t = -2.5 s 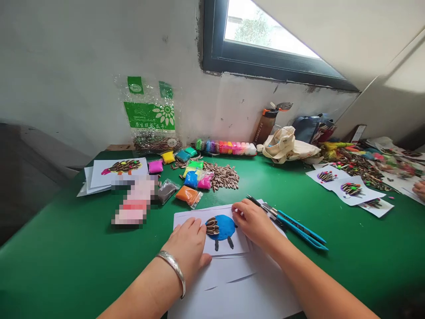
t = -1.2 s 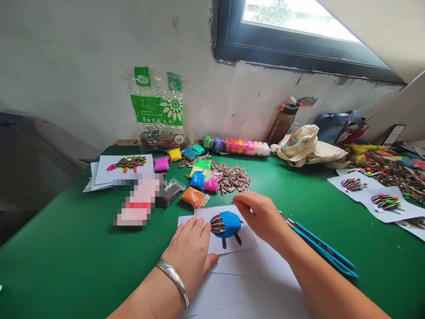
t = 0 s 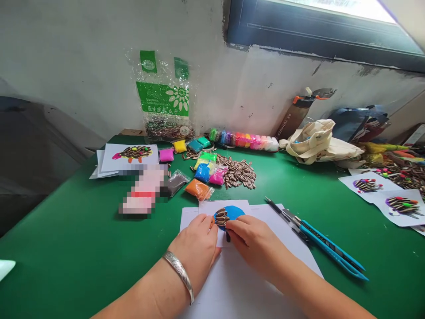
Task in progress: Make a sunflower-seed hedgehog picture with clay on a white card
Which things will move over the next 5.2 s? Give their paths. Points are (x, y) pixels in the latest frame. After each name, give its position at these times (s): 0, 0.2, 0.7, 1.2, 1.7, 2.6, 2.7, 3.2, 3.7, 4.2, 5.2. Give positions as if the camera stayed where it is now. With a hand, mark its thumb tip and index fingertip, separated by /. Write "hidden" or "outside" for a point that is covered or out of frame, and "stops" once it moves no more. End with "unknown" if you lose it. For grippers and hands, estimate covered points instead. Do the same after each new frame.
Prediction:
striped sunflower seed: hidden hidden hidden hidden hidden hidden hidden hidden hidden (235, 200) (228, 208)
left hand: (215, 245)/(219, 229) (215, 246)/(219, 230) (215, 246)/(219, 232) (217, 247)/(220, 233) (220, 250)/(222, 230) (217, 249)/(220, 231) (217, 251)/(222, 233) (211, 249)/(217, 232) (212, 244)/(217, 232) (218, 229)/(222, 214) (223, 230)/(225, 212)
right hand: (233, 230)/(228, 238) (237, 231)/(233, 242) (231, 229)/(230, 239) (231, 228)/(227, 235) (236, 225)/(235, 234) (240, 221)/(241, 232) (242, 219)/(241, 229) (238, 184)/(232, 188) (228, 186)/(226, 191) (240, 200)/(237, 203) (238, 210)/(230, 214)

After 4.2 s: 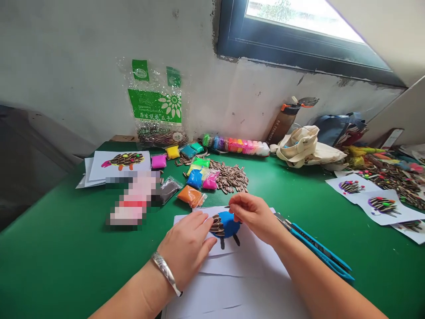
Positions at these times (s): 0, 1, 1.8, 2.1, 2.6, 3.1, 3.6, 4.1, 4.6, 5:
striped sunflower seed: (227, 206) (221, 215) (220, 217) (220, 215) (221, 215) (220, 217) (220, 217) hidden hidden hidden
right hand: (232, 207)/(229, 209) (231, 216)/(223, 221) (227, 214)/(221, 219) (228, 215)/(219, 214) (229, 211)/(225, 217) (225, 191)/(225, 198) (235, 191)/(230, 194) (231, 216)/(227, 222) (228, 215)/(226, 223) (227, 217)/(229, 225)

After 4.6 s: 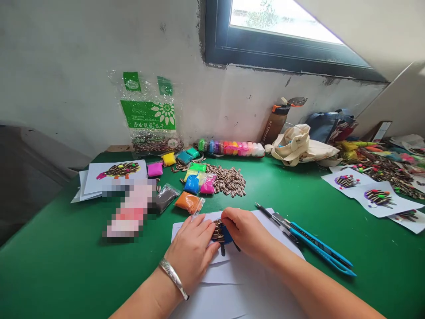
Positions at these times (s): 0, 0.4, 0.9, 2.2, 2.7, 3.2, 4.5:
right hand: (227, 220)/(226, 227) (226, 221)/(228, 229) (232, 222)/(233, 232) (232, 186)/(230, 192) (234, 191)/(231, 195) (230, 226)/(225, 232) (229, 226)/(229, 236)

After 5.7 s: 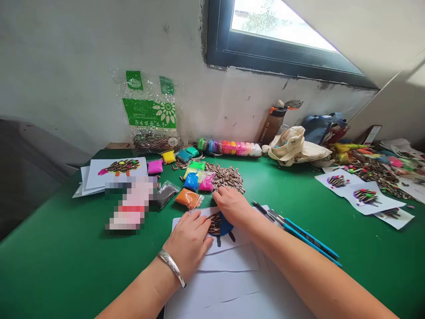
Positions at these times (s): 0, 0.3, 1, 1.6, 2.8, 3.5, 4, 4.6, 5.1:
right hand: (220, 201)/(217, 202) (228, 201)/(224, 204) (235, 203)/(230, 207) (230, 225)/(225, 232) (231, 225)/(228, 229) (231, 224)/(231, 232) (229, 223)/(231, 234) (239, 206)/(234, 211) (232, 193)/(231, 199)

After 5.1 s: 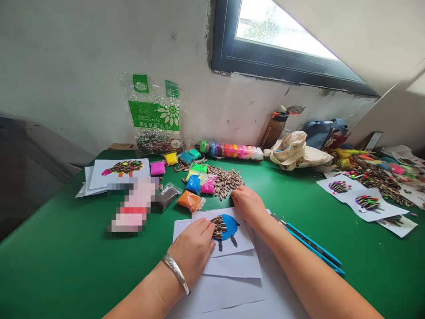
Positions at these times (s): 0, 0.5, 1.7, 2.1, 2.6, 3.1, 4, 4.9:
right hand: (234, 196)/(233, 202) (239, 193)/(235, 196) (232, 231)/(227, 235) (236, 235)/(230, 241) (231, 234)/(229, 243) (232, 230)/(231, 237) (239, 221)/(235, 226) (220, 197)/(218, 199)

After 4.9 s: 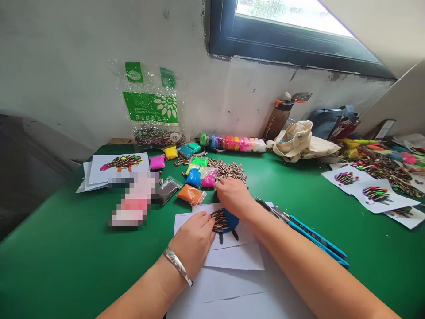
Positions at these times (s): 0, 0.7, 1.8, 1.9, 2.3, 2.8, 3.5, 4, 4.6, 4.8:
striped sunflower seed: hidden (237, 222) (226, 225) (226, 225) (223, 227) (227, 227) (228, 228) (227, 226) stops
right hand: (220, 190)/(219, 192) (240, 222)/(236, 224) (232, 228)/(230, 235) (232, 228)/(230, 235) (231, 230)/(229, 239) (235, 229)/(232, 237) (238, 230)/(235, 237) (234, 229)/(231, 236) (232, 228)/(230, 234) (231, 229)/(229, 235)

